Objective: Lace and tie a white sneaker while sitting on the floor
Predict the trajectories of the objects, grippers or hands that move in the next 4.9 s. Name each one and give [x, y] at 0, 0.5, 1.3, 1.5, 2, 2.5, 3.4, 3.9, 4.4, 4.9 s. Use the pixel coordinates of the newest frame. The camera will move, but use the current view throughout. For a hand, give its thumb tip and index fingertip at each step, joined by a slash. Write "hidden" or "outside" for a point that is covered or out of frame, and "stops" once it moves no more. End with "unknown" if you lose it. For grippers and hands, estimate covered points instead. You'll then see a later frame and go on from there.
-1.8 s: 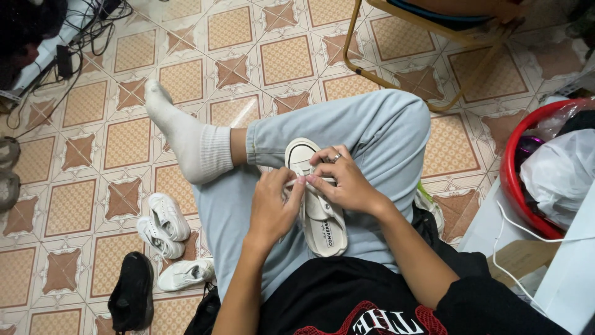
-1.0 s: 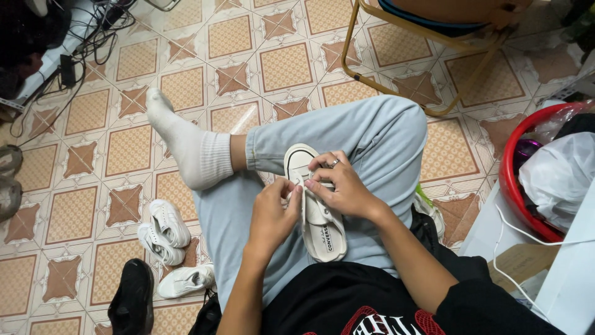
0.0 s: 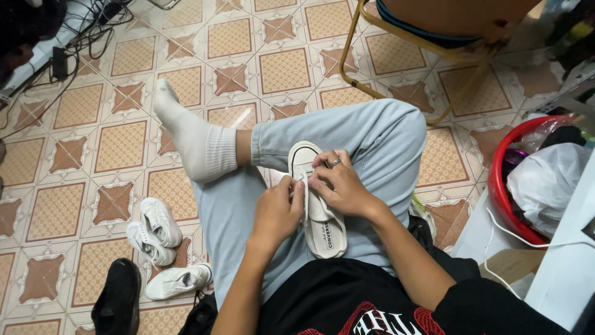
white Converse mule sneaker: [317, 201] [317, 201] [315, 199] [317, 197] [316, 193] [314, 193] [314, 193] stops
left hand: [302, 185]/[297, 195] [286, 191]/[289, 202] [295, 187]/[294, 190] [283, 196]/[286, 199] [289, 198]/[288, 195] [286, 197]/[287, 198] [290, 199]/[288, 195] [299, 182]/[298, 184] [296, 179]/[300, 189] [294, 188]/[295, 192]
right hand: [309, 181]/[316, 186] [308, 181]/[316, 186] [311, 180]/[318, 185] [314, 179]/[321, 182] [315, 176]/[321, 181] [311, 178]/[317, 179] [305, 181]/[309, 176] [311, 178]/[315, 179] [306, 172]/[312, 172] [307, 184]/[315, 167]

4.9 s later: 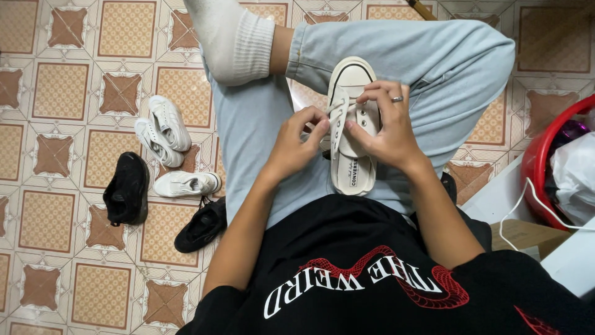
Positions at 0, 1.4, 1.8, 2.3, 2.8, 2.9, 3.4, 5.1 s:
white shoelace: [338, 108] [351, 107] [351, 105] [356, 103] [348, 110] [348, 111] [332, 133] hidden
left hand: [328, 124]/[326, 128] [348, 117]/[343, 120] [344, 114]/[342, 118] [351, 107]/[336, 107] [344, 111]/[335, 120] [342, 112]/[334, 123] [333, 118]/[330, 130] unknown
right hand: [345, 122]/[359, 103] [361, 125]/[360, 109] [364, 126]/[364, 110] [368, 139]/[373, 118] [377, 139]/[374, 123] [377, 139]/[374, 124] [372, 140]/[370, 122] [372, 128]/[371, 112]

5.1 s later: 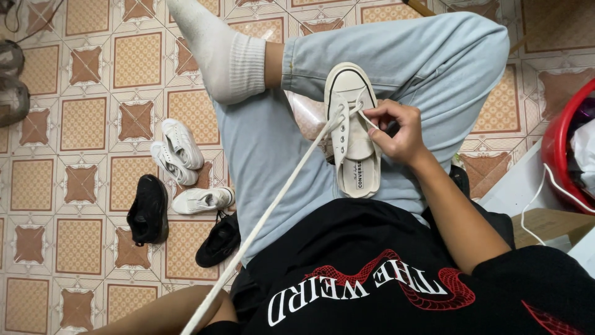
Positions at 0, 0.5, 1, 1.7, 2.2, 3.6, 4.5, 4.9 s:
white shoelace: hidden [314, 143] [357, 107] [355, 108] [355, 108] [357, 113] stops
right hand: [367, 130]/[365, 114] [370, 126]/[368, 112] [374, 126]/[369, 114] [371, 130]/[366, 115] [366, 120]/[361, 111] [385, 105]/[383, 98] [384, 107]/[377, 116] [402, 102]/[390, 110]

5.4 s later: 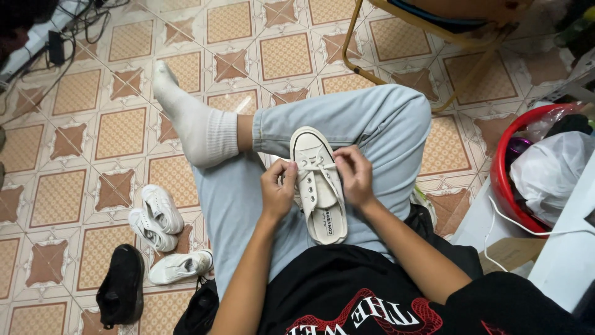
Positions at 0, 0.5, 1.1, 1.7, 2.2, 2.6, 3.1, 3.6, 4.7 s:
right hand: [336, 156]/[333, 155] [327, 162]/[330, 169] [338, 156]/[339, 166] [328, 161]/[331, 167] [334, 156]/[336, 165] [340, 152]/[338, 163] [339, 153]/[337, 164] [326, 164]/[332, 170] [328, 160]/[330, 167]

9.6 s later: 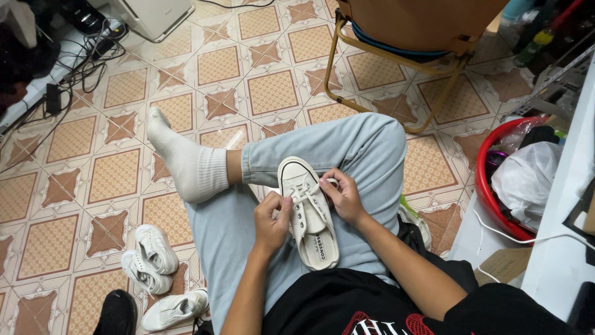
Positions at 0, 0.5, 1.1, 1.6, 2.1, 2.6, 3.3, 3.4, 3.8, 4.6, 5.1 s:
white shoelace: [305, 195] [307, 194] [319, 188] [315, 191] [313, 192] [309, 194] stops
left hand: [290, 196]/[287, 216] [289, 196]/[287, 217] [289, 202]/[285, 222] [279, 204]/[277, 224] [277, 202]/[275, 223] [277, 200]/[276, 222] [276, 200]/[277, 222] [275, 201]/[277, 222] [280, 203]/[278, 222] [285, 208]/[280, 221] [289, 206]/[287, 217]
right hand: [320, 179]/[320, 184] [324, 178]/[323, 183] [359, 160]/[359, 164] [350, 165]/[349, 166] [342, 169]/[343, 170] [329, 180]/[330, 177] [314, 197]/[316, 192] [313, 196]/[316, 194] [322, 190]/[326, 193] [315, 195]/[322, 198] [326, 181]/[328, 187]

